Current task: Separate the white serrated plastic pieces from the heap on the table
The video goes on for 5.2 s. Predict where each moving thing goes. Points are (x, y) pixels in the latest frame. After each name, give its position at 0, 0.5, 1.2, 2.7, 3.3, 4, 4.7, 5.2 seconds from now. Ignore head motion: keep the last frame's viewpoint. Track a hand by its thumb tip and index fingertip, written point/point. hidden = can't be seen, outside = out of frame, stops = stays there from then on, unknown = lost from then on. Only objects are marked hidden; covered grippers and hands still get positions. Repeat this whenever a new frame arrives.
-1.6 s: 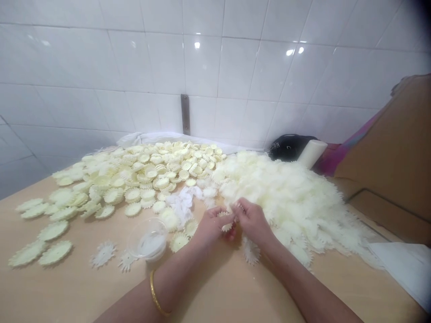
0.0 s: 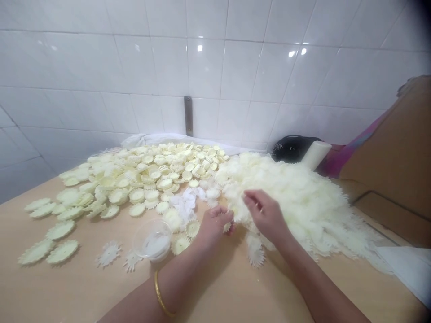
right hand: (246, 197)/(243, 195) (232, 209)/(235, 212) (241, 202)/(250, 211) (245, 201)/(247, 214) (253, 195)/(250, 198) (249, 198)/(250, 198) (234, 214)/(230, 220) (259, 191)/(265, 189)

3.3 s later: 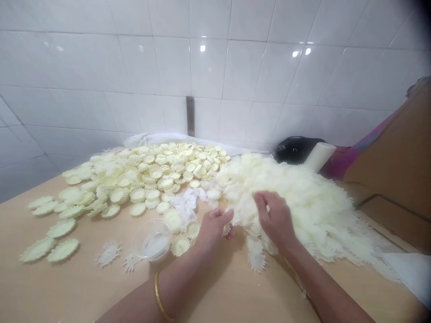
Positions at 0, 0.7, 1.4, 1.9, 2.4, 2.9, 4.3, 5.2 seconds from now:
stack of cream serrated plastic discs: (227, 227) (231, 228) (228, 231) (230, 227) (230, 231) (230, 223) (231, 226) (239, 225)
left hand: (236, 209)/(228, 222) (240, 213)/(238, 218) (237, 210)/(239, 223) (239, 214)/(238, 219) (239, 214)/(238, 221) (240, 216)/(240, 220) (235, 206)/(240, 221) (244, 220)/(240, 217)
right hand: (255, 197)/(252, 200) (251, 199)/(251, 200) (235, 216)/(232, 222) (261, 193)/(268, 191) (245, 205)/(245, 215) (247, 205)/(242, 207) (235, 213)/(234, 223) (240, 211)/(241, 221)

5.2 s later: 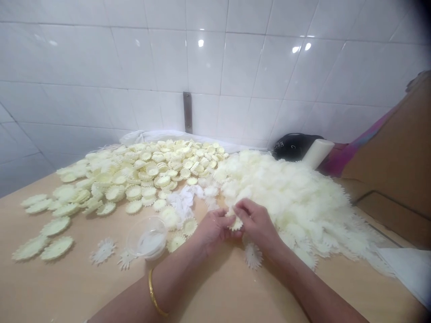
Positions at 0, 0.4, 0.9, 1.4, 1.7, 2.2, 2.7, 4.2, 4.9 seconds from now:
left hand: (240, 217)/(237, 214) (234, 214)/(234, 213) (234, 208)/(231, 220) (234, 204)/(238, 217) (239, 218)/(240, 222) (239, 211)/(234, 218) (240, 217)/(238, 216) (245, 222)/(238, 226) (238, 212)/(236, 216)
right hand: (237, 208)/(238, 218) (266, 192)/(265, 187) (237, 205)/(234, 210) (250, 198)/(248, 195) (248, 201)/(244, 197) (231, 212)/(230, 212) (246, 203)/(241, 210) (250, 194)/(254, 208) (244, 198)/(238, 202)

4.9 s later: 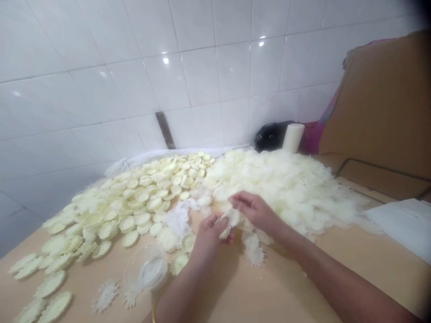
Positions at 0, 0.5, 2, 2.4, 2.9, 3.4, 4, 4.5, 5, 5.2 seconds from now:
left hand: (230, 217)/(230, 221) (233, 218)/(228, 227) (231, 221)/(233, 223) (225, 212)/(230, 231) (223, 209)/(236, 230) (231, 217)/(232, 217) (229, 216)/(230, 233) (223, 212)/(229, 234) (229, 216)/(227, 227) (229, 215)/(229, 232)
right hand: (231, 202)/(228, 207) (227, 220)/(228, 221) (225, 215)/(223, 213) (223, 225)/(221, 227) (230, 211)/(230, 220) (245, 194)/(243, 197) (226, 212)/(224, 219) (228, 222)/(224, 219) (238, 198)/(235, 198) (229, 207)/(226, 213)

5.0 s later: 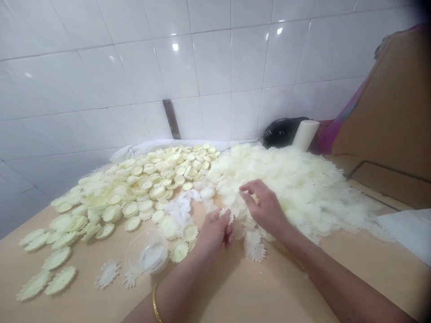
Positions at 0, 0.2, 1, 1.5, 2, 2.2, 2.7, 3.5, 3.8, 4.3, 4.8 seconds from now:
stack of cream serrated plastic discs: (228, 216) (230, 218) (228, 216) (234, 226) (228, 215) (225, 214) (223, 217) (226, 215) (225, 214) (229, 224) (226, 215)
left hand: (232, 209)/(229, 220) (232, 208)/(230, 225) (233, 210)/(229, 220) (234, 210)/(232, 230) (233, 212)/(230, 219) (232, 209)/(231, 216) (231, 207)/(232, 223) (232, 209)/(229, 211) (231, 207)/(229, 212) (223, 202)/(230, 223) (231, 208)/(231, 220)
right hand: (243, 192)/(239, 192) (233, 200)/(230, 205) (241, 194)/(236, 194) (229, 207)/(230, 217) (244, 193)/(239, 191) (230, 210)/(226, 207) (228, 216)/(228, 215) (243, 194)/(240, 196) (234, 199)/(233, 206) (230, 205)/(235, 214) (241, 194)/(236, 195)

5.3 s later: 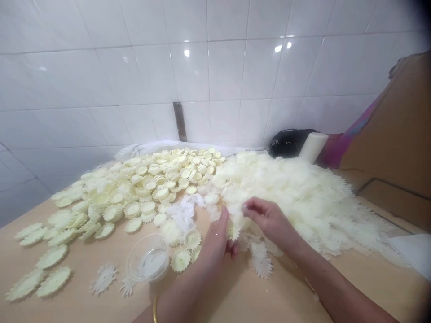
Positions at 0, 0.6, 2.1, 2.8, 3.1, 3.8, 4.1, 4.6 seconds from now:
stack of cream serrated plastic discs: (233, 231) (230, 222) (232, 223) (231, 228) (234, 232) (223, 222) (227, 222) (232, 229)
left hand: (226, 208)/(240, 231) (238, 217)/(235, 226) (244, 222)/(242, 227) (238, 228)/(236, 219) (240, 219)/(239, 224) (231, 220)/(230, 215) (235, 216)/(234, 221) (239, 215)/(233, 231)
right hand: (244, 208)/(244, 214) (259, 201)/(253, 186) (238, 213)/(245, 223) (241, 210)/(248, 221) (238, 214)/(247, 228) (256, 198)/(253, 203) (244, 208)/(242, 215) (238, 212)/(240, 227)

